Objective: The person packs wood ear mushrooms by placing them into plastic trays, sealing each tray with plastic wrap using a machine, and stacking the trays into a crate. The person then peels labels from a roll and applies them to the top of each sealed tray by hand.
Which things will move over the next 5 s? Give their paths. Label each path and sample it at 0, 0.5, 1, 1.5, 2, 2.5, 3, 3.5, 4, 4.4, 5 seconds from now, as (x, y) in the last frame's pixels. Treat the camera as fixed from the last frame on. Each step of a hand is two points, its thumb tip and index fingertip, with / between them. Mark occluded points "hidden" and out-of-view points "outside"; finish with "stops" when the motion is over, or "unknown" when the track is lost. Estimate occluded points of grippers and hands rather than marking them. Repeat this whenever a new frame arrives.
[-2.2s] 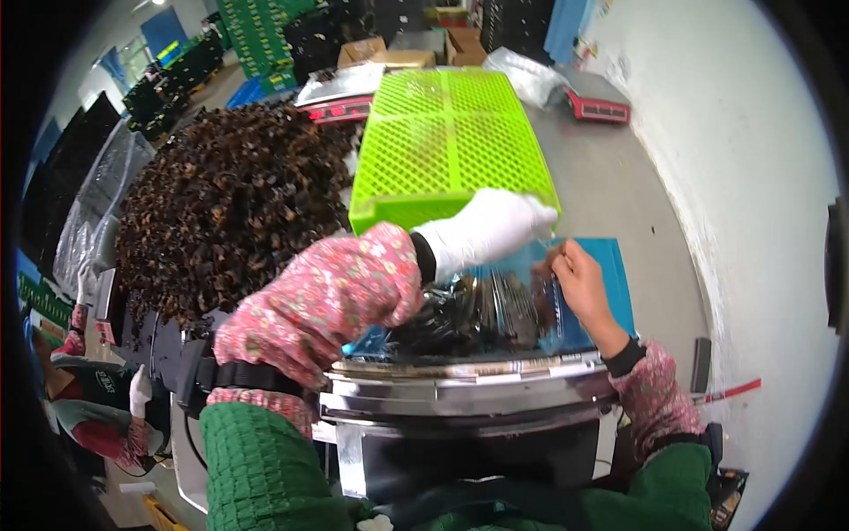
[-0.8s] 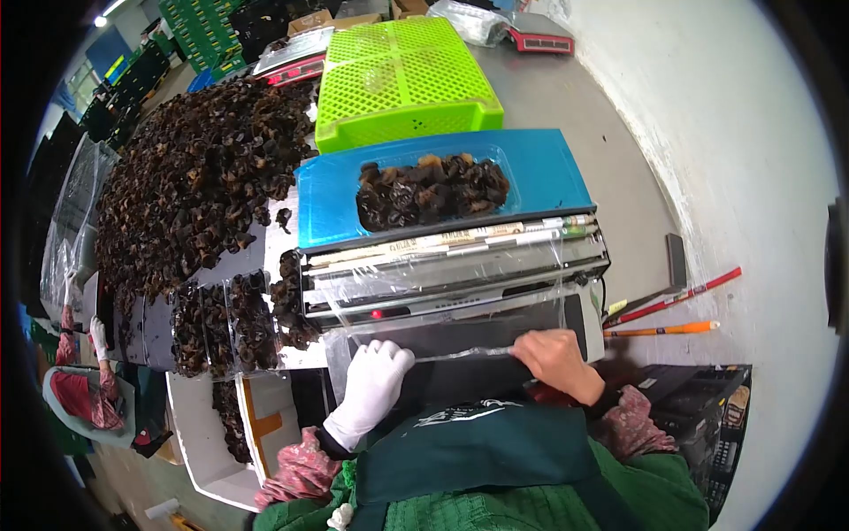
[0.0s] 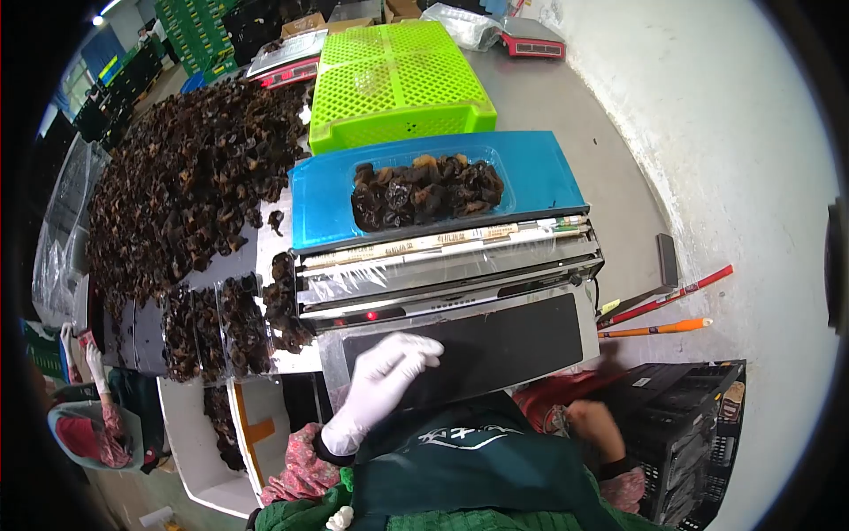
light brown wood ear mushroom piece: (424, 162) (424, 162) (371, 206) (300, 365) hidden hidden hidden hidden hidden hidden hidden
dark wood ear mushroom piece: hidden hidden hidden hidden hidden hidden (240, 214) (251, 190) (411, 129) (415, 159) (415, 159)
left hand: (423, 360)/(434, 356) (369, 289)/(378, 280) (338, 307)/(332, 269) (294, 380)/(287, 348) (161, 413)/(162, 409) (242, 237)/(241, 231) (220, 217)/(218, 211) (226, 180)/(236, 183) (428, 147)/(413, 156) (428, 113)/(423, 107) (447, 129)/(437, 121)
right hand: (568, 413)/(572, 416) (438, 160)/(426, 145) (405, 210)/(379, 181) (332, 350)/(306, 324) (342, 330)/(341, 324) (381, 332)/(382, 325) (376, 335)/(378, 328) (398, 339)/(398, 330) (500, 353)/(500, 347) (537, 329)/(536, 323) (546, 324)/(545, 318)

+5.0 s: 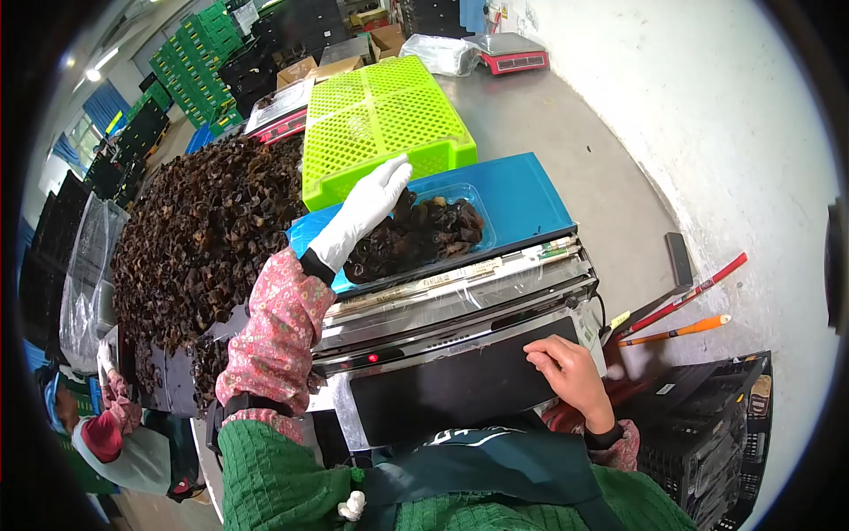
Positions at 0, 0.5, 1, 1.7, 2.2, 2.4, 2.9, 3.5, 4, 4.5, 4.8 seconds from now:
dark wood ear mushroom piece: (406, 200) (406, 200) (406, 200) (394, 198) (390, 212) (390, 212) (390, 212) hidden hidden hidden hidden
left hand: (414, 178)/(409, 168) (426, 218)/(416, 196) (281, 241)/(298, 238) (264, 298)/(281, 295) (278, 289)/(294, 287) (297, 302)/(304, 296) (315, 334)/(336, 312) (276, 184)/(284, 179) (351, 208)/(350, 220) (329, 227)/(337, 238) (322, 250)/(335, 265)
right hand: (533, 356)/(531, 350) (520, 356)/(518, 350) (526, 292)/(524, 287) (384, 206)/(386, 196) (432, 194)/(432, 184) (510, 223)/(502, 218) (538, 266)/(509, 263) (489, 131)/(483, 133) (442, 180)/(449, 192) (463, 183)/(471, 207) (487, 203)/(487, 224)

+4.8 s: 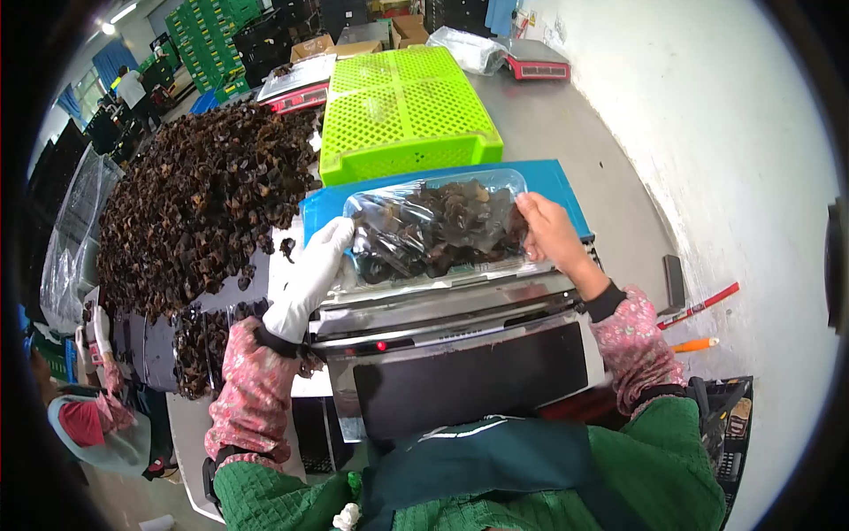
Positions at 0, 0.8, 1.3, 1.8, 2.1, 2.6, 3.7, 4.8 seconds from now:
clear plastic tray of wood ear mushrooms: (436, 228) (468, 392) (462, 425) (452, 453) (449, 473) (451, 515) (673, 485) hidden
left hand: (349, 226)/(358, 244) (389, 390)/(399, 407) (350, 414)/(368, 419) (397, 451)/(407, 444) (389, 427)/(401, 424) (457, 480)/(476, 465) (648, 491)/(644, 494) (213, 427)/(224, 419)
right hand: (523, 201)/(518, 222) (538, 360)/(537, 383) (583, 385)/(586, 379) (513, 427)/(501, 433) (538, 416)/(509, 426) (509, 516)/(528, 512) (709, 482)/(698, 484) (248, 335)/(256, 328)

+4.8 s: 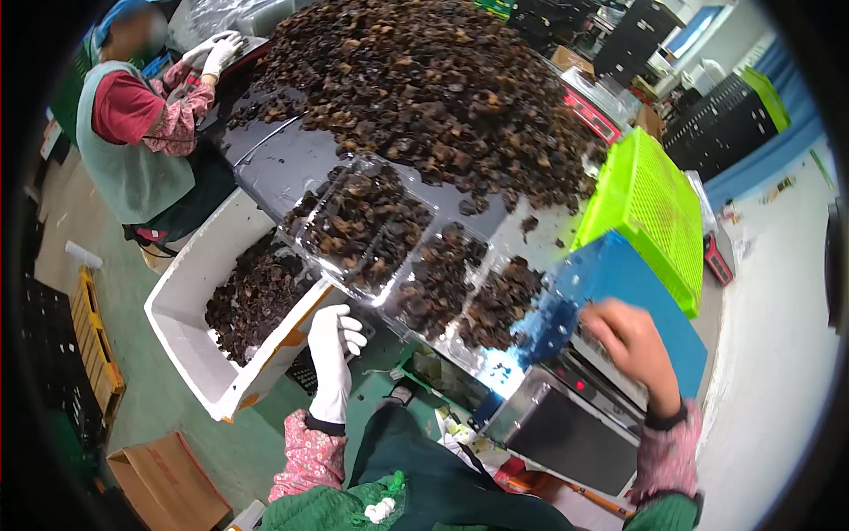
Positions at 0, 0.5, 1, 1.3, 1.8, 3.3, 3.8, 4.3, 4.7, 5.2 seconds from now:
clear plastic tray of wood ear mushrooms: (361, 223) (350, 218) (570, 270) (676, 326) (669, 343) (659, 338) (664, 339) (671, 375) (614, 438) (598, 457)
left hand: (330, 312)/(347, 313) (320, 258)/(323, 267) (508, 268)/(501, 285) (652, 293)/(642, 298) (639, 311)/(626, 306) (665, 285)/(653, 278) (652, 293)/(646, 296) (661, 333)/(645, 343) (605, 397)/(591, 416) (567, 422)/(558, 437)
right hand: (590, 324)/(589, 320) (394, 162)/(399, 162) (643, 275)/(640, 273) (704, 349)/(702, 349) (696, 378)/(697, 372) (694, 332)/(688, 336) (707, 345)/(692, 352) (703, 392)/(688, 395) (650, 440)/(633, 452) (635, 462)/(631, 462)

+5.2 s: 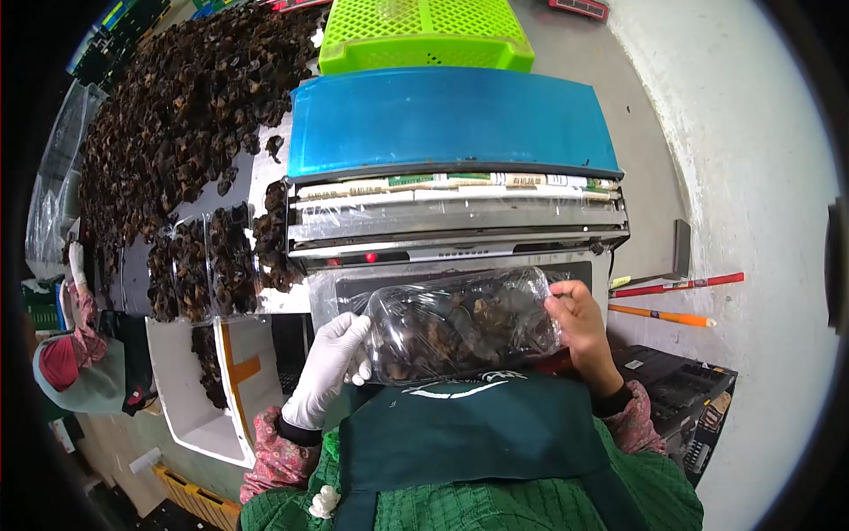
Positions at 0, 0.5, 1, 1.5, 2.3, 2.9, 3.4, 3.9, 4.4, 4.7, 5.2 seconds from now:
clear plastic tray of wood ear mushrooms: (460, 327) (455, 383) (422, 414) (447, 458) outside (628, 523) stops
paper strip of labels: (620, 281) (620, 281) (620, 281) (620, 281) (620, 281) (620, 281) (620, 281) (620, 281) (617, 286) (619, 404) (620, 508)
left hand: (362, 315)/(367, 337) (364, 371)/(375, 376) (354, 379)/(364, 378) (431, 437)/(437, 439) (646, 475)/(658, 462) (637, 485)/(661, 467) (403, 396)/(412, 396) (541, 357)/(542, 352) (614, 296)/(617, 295) (600, 419)/(606, 412) (602, 498)/(616, 491)
right hand: (552, 297)/(552, 295) (534, 359)/(528, 352) (483, 376)/(471, 373) (520, 469)/(527, 467) (636, 525)/(629, 528) (639, 521)/(650, 510) (580, 494)/(578, 490) (526, 504)/(529, 499) (515, 521)/(520, 518) (550, 517)/(563, 511) (618, 517)/(627, 517)

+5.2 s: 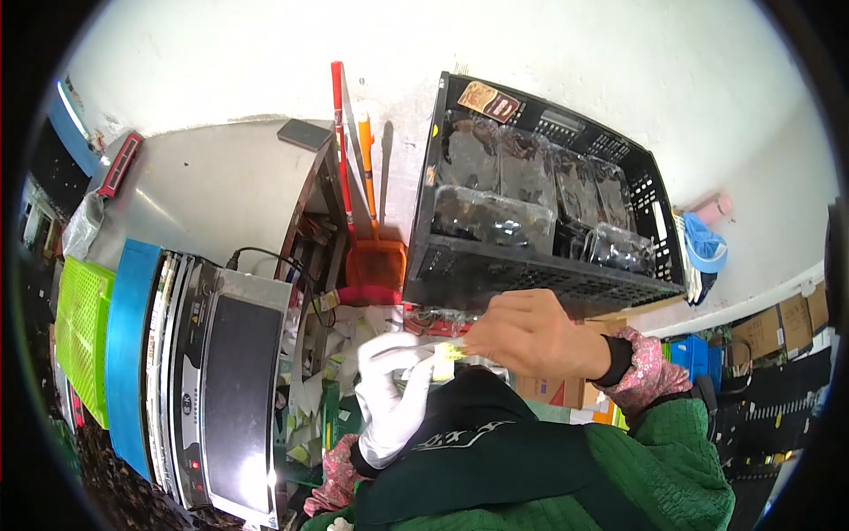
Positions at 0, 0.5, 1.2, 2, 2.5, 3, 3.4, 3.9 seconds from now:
paper strip of labels: (438, 358) (486, 280) (538, 221) (568, 221) (579, 225) (558, 220) (565, 222) (617, 254)
yellow, green and white label: (451, 352) (500, 132) (468, 153) stops
yellow, green and white label: hidden (480, 272) (534, 213) (533, 166) stops
yellow, green and white label: hidden hidden hidden (563, 221) (578, 229) (592, 177) (581, 184) (581, 184)
yellow, green and white label: hidden hidden hidden hidden hidden (586, 185) (593, 193) (647, 229)
left hand: (435, 365)/(417, 351) (473, 295)/(473, 292) (526, 230)/(512, 214) (568, 249)/(565, 246) (582, 240)/(578, 222) (556, 251)/(553, 249) (555, 257)/(555, 256) (606, 250)/(603, 247)
right hand: (477, 350)/(482, 337) (504, 109)/(506, 113) (555, 190)/(550, 180) (533, 145)/(537, 134) (597, 215)/(599, 204) (587, 154)/(591, 159) (598, 150)/(588, 144) (634, 227)/(639, 223)

